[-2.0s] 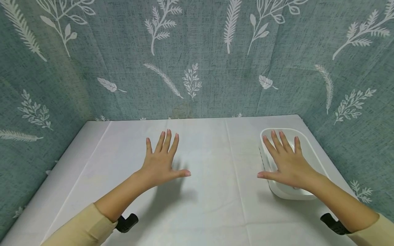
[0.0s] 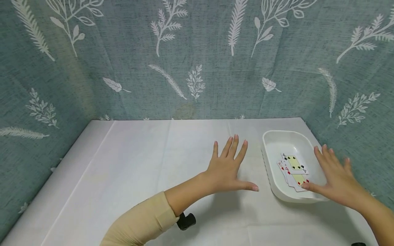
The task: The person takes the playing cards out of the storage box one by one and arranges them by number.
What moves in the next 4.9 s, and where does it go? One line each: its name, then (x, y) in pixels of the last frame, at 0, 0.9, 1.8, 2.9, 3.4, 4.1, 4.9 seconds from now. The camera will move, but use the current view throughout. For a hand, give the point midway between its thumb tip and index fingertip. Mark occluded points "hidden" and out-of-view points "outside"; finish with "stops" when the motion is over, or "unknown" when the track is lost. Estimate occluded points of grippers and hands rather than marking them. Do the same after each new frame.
white plastic storage box: (295, 165) (295, 165) (296, 166) (294, 165) (287, 164) (278, 163) (266, 163)
four of spades playing card: (295, 163) (295, 163) (294, 164) (291, 163) (286, 161) (278, 160) (266, 160)
four of diamonds playing card: (299, 179) (299, 179) (299, 180) (296, 179) (291, 177) (281, 177) (269, 176)
left hand: (246, 164) (259, 170) (271, 171) (270, 171) (264, 169) (253, 168) (240, 168)
right hand: (302, 165) (313, 170) (316, 174) (314, 173) (307, 171) (295, 170) (281, 170)

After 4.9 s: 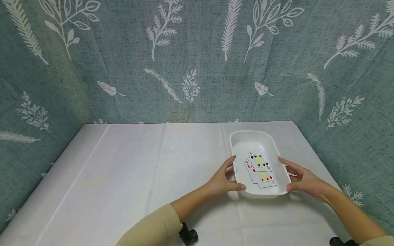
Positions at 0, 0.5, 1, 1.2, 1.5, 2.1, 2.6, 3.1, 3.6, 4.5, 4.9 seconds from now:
white plastic storage box: (259, 164) (254, 164) (249, 164) (247, 164) (241, 165) (234, 169) (227, 171) (221, 173) (218, 173) (214, 173) (213, 173)
four of spades playing card: (260, 161) (254, 161) (250, 161) (249, 161) (244, 163) (238, 165) (232, 167) (227, 169) (224, 169) (220, 169) (220, 169)
four of diamonds playing card: (263, 177) (258, 176) (253, 177) (251, 176) (247, 178) (240, 182) (233, 184) (229, 186) (225, 186) (221, 186) (221, 187)
left hand: (234, 170) (229, 170) (224, 170) (222, 170) (216, 172) (208, 176) (201, 179) (194, 181) (191, 181) (185, 181) (183, 175)
right hand: (274, 171) (269, 171) (264, 171) (262, 171) (257, 173) (250, 177) (243, 179) (238, 181) (235, 181) (231, 182) (230, 182)

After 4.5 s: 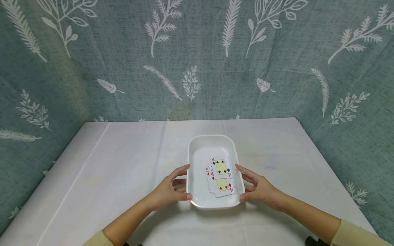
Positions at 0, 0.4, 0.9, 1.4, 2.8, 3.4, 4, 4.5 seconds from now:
left hand: (186, 179) (184, 173) (183, 165) (192, 160) (211, 163) (209, 165) (214, 161) (215, 156)

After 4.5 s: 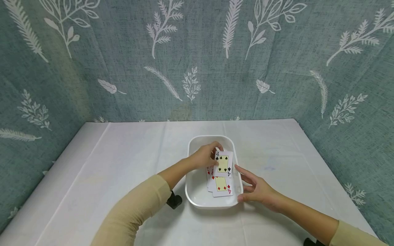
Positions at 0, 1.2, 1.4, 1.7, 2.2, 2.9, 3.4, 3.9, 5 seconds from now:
four of spades playing card: (223, 164) (197, 147) (191, 146) (185, 141) (177, 136) (175, 143) (176, 144) stops
left hand: (215, 157) (189, 140) (183, 138) (176, 135) (169, 131) (168, 136) (169, 138) (170, 138) (167, 140)

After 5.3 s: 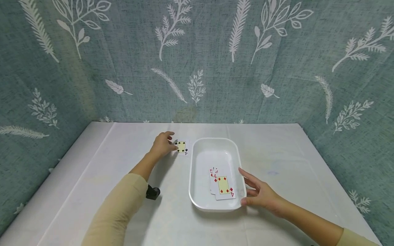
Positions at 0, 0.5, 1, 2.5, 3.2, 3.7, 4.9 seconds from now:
left hand: (171, 140) (177, 141) (187, 145) (218, 167) (215, 177) (215, 180) (218, 178)

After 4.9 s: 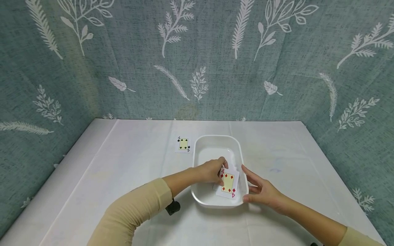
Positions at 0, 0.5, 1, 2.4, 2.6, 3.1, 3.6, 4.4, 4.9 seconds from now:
four of diamonds playing card: (228, 182) (229, 179) (228, 169) (204, 144) (200, 141) (188, 136) (174, 135) (166, 141) (166, 141)
left hand: (220, 175) (223, 170) (222, 161) (197, 136) (192, 133) (180, 129) (166, 128) (160, 132) (159, 135)

